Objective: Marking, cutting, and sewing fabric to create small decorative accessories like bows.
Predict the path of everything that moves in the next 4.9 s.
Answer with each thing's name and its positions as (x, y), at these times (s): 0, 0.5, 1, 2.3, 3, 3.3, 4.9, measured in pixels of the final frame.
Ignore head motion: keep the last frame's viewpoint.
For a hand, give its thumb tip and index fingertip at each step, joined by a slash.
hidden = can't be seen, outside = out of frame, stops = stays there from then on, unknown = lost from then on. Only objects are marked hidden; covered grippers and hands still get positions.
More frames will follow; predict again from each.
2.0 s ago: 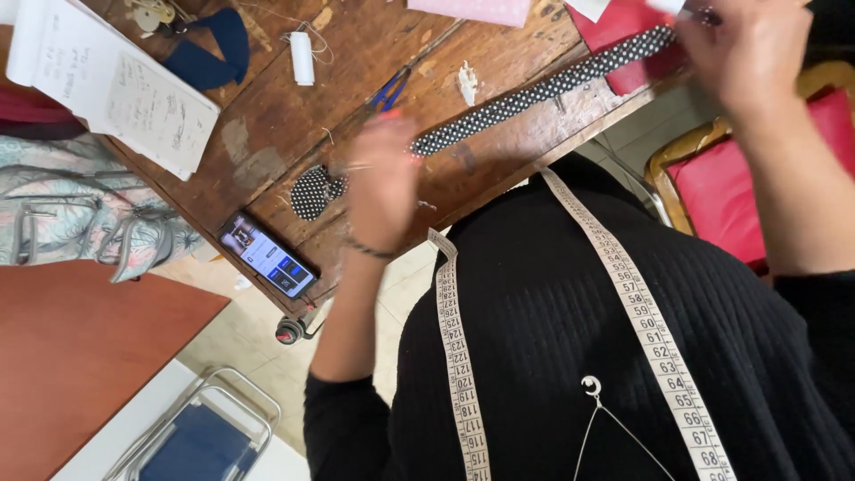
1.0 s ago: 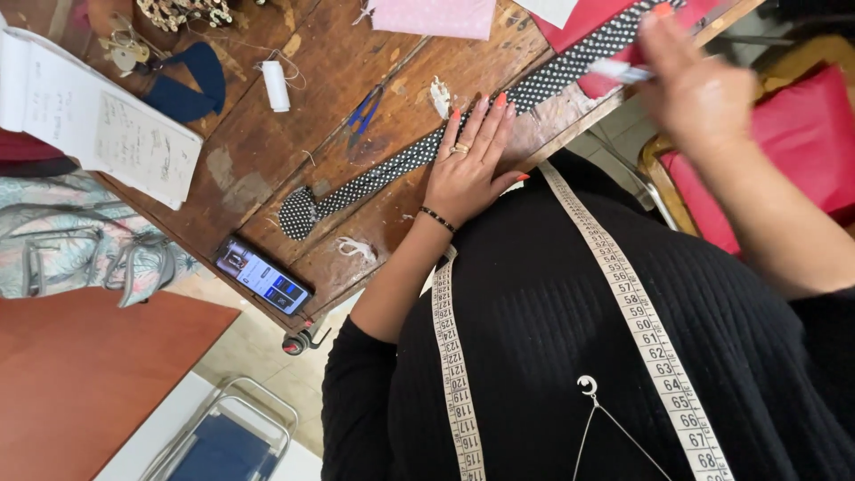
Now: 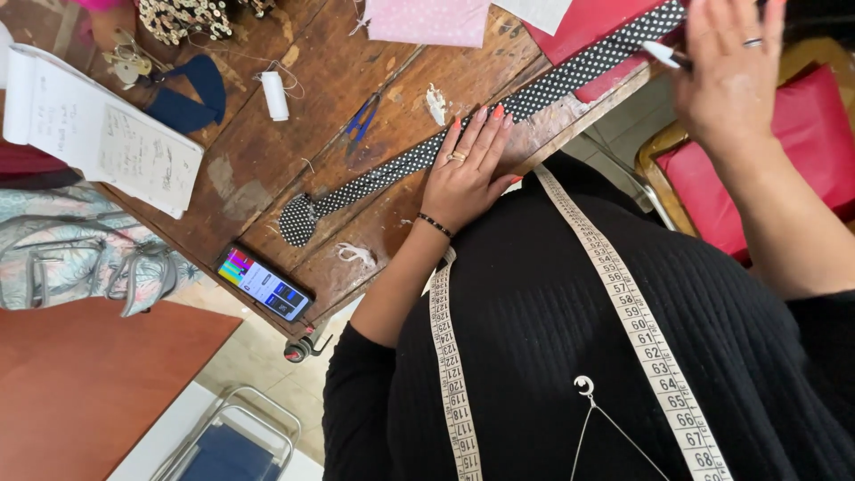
black pen with white cap: (672, 57) (723, 22) (557, 136) (587, 139) (719, 87) hidden (726, 59)
left hand: (522, 172)/(508, 122) (525, 169)/(511, 120) (519, 176)/(508, 125) (423, 215)/(365, 180) (326, 190)/(330, 182) (352, 186)/(346, 189) (360, 194)/(360, 180)
right hand: (681, 55)/outside (659, 27)/(674, 35) (574, 132)/(544, 82) (598, 151)/(565, 91) (707, 48)/(693, 33) outside outside/(714, 21)

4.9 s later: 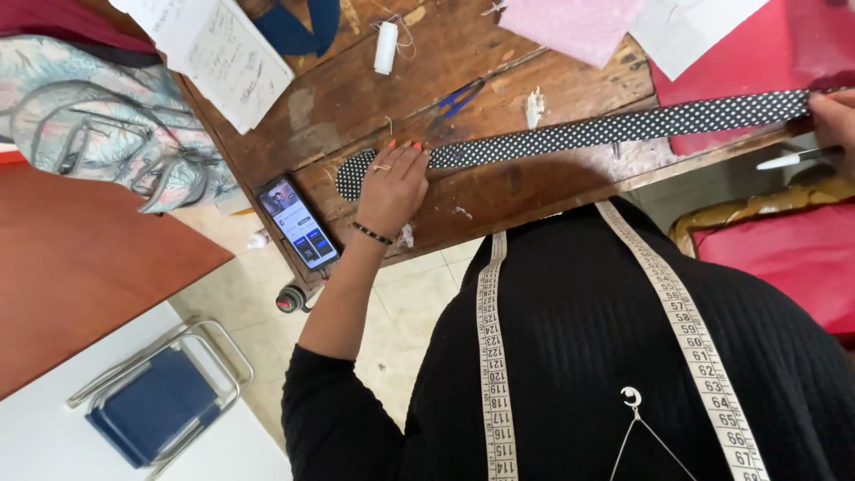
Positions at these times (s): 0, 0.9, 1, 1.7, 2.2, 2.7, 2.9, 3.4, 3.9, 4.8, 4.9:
long black polka-dot fabric strip: (608, 130) (591, 134) (569, 135) (560, 96) (523, 128) (551, 214) (545, 204) (544, 174) (538, 168) (562, 138) (573, 147)
black pen with white cap: (804, 156) hidden hidden hidden (823, 17) (772, 46) (737, 66) (691, 79) (670, 98) (804, 129) (801, 146)
left hand: (421, 167)/(427, 153) (396, 180)/(399, 178) (388, 177)/(388, 171) (354, 167)/(356, 145) (418, 193)/(428, 187) (424, 222)/(436, 209) (485, 195)/(500, 199) (509, 183)/(513, 195) (503, 181)/(510, 192) (320, 192)/(323, 190) (357, 202)/(360, 209)
right hand: (810, 93)/(805, 117) (830, 61)/(809, 81) unknown

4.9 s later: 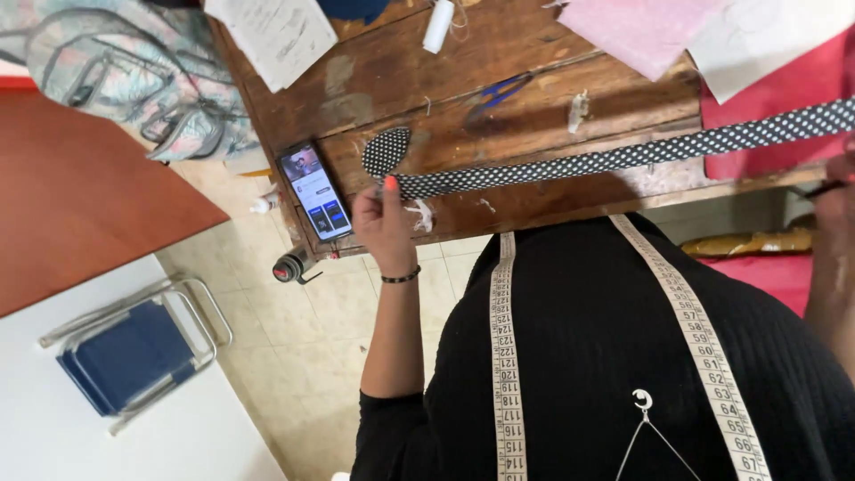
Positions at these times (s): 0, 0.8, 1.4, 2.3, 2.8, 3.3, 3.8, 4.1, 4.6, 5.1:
long black polka-dot fabric strip: (621, 158) (649, 145) stops
small rounded polka-dot fabric piece: (385, 151) (381, 145) (397, 163) (531, 127) (561, 147) (552, 169) (499, 179) (489, 169) (506, 160) (550, 170)
black pen with white cap: (822, 188) (730, 145) (623, 94) stops
blue thread snips: (500, 92) (500, 92) (500, 92) (500, 92) (500, 92) (500, 92) (500, 92) (539, 114) (632, 166) (579, 200)
left hand: (388, 181)/(390, 189) (393, 149)/(375, 127) (403, 146)/(400, 133) (504, 150)/(515, 125) (522, 165)/(530, 136) (537, 177)/(542, 169) (496, 179)/(511, 187) (501, 180)/(508, 177) (516, 178)/(526, 176) (547, 194)/(536, 205)
right hand: outside (714, 109)/(666, 77) (467, 154)/(458, 128) (583, 120)/(572, 121) (608, 126)/(604, 109) (594, 146)/(591, 134) (524, 100)/(509, 71) (536, 79)/(517, 74) (617, 185)/(607, 185) (589, 216)/(586, 208)

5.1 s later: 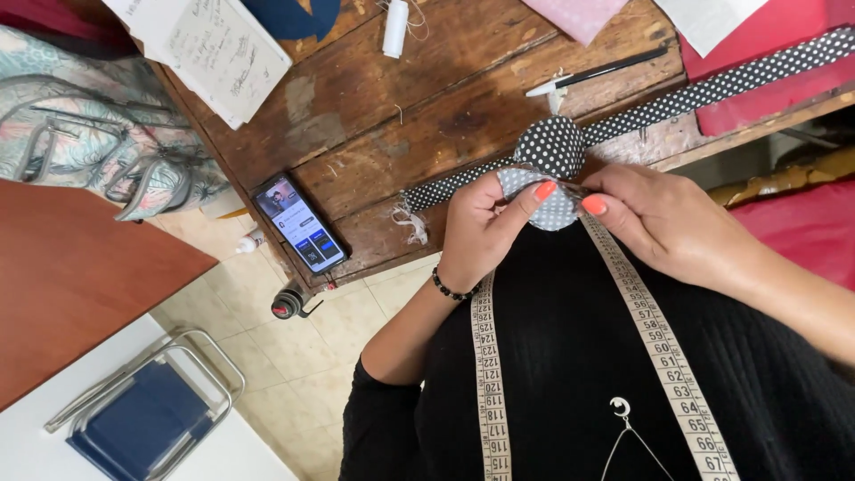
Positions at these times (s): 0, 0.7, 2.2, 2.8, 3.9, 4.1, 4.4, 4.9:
small rounded polka-dot fabric piece: (546, 171) (554, 181) (558, 186) (557, 186) (570, 198) (572, 200) (572, 199) (549, 194)
blue thread snips: (577, 191) (578, 189) hidden hidden hidden hidden hidden (636, 157)
left hand: (543, 191)/(532, 204) (554, 198)/(534, 221) (558, 203)/(529, 226) (549, 204)/(536, 219) (550, 205)/(554, 191) (554, 209)/(558, 193) (554, 208)/(556, 193) (565, 218)/(563, 210)
right hand: (591, 207)/(584, 197) (589, 202)/(586, 209) (589, 202)/(593, 219) (590, 208)/(600, 225) (579, 229)/(607, 239) (583, 230)/(593, 236) (579, 231)/(600, 236) (626, 183)/(567, 136)

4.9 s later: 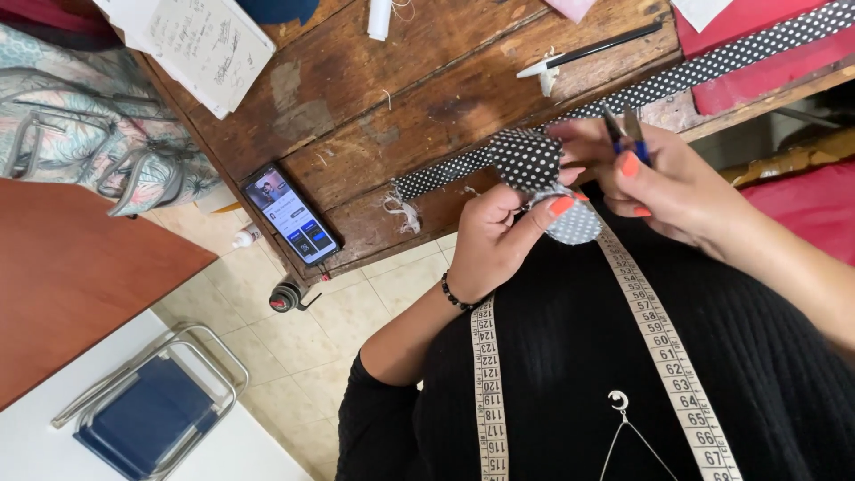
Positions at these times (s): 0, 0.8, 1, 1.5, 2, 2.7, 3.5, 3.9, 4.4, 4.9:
small rounded polka-dot fabric piece: (541, 182) (571, 153) (567, 147) (569, 151) (574, 170) (576, 183) (474, 193) (493, 167) (517, 169) (519, 171)
blue thread snips: (628, 140) (694, 97) (673, 112) (633, 102) (625, 192) (607, 209) (492, 81) (456, 81) stops
left hand: (558, 205)/(555, 198) (548, 201)/(557, 180) (558, 201)/(542, 168) (549, 192)/(565, 165) (563, 209)/(579, 173) (569, 230)/(584, 199) (467, 222)/(485, 203) (459, 199)/(440, 142) (486, 176)/(486, 124) (485, 177)/(485, 120)
right hand: (618, 168)/(559, 122) (603, 130)/(621, 116) (589, 144)/(603, 127) (641, 127)/(632, 109) (613, 214)/(616, 205) (594, 227)/(616, 229) (496, 124)/(461, 72) (523, 149)/(517, 136) (522, 161)/(519, 142) (521, 159)/(528, 143)

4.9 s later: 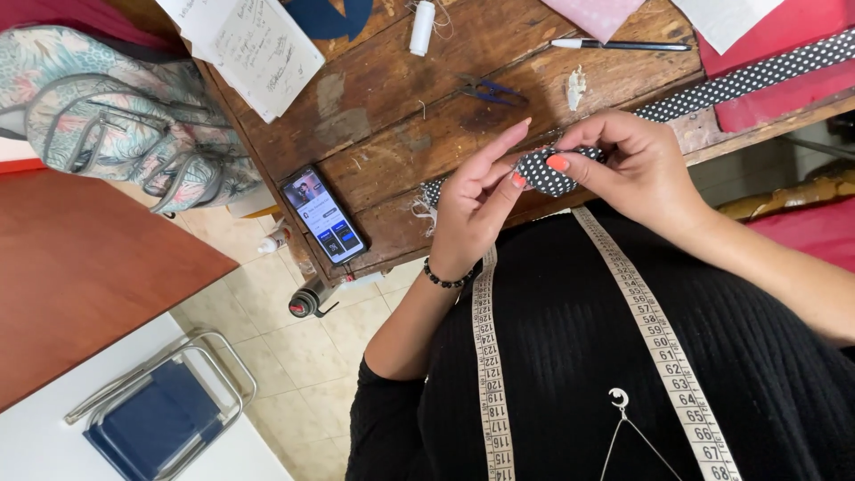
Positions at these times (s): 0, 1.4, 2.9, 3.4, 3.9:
small rounded polka-dot fabric piece: (550, 171) (539, 172) (535, 200) (544, 204) (538, 197)
left hand: (519, 174)/(520, 122) (530, 174)/(519, 138) (520, 185)/(536, 164) (540, 191)/(541, 161) (526, 181)/(527, 158)
right hand: (552, 161)/(559, 146) (589, 152)/(569, 119) (546, 181)/(555, 173) (557, 166)/(558, 162) (553, 176)/(556, 171)

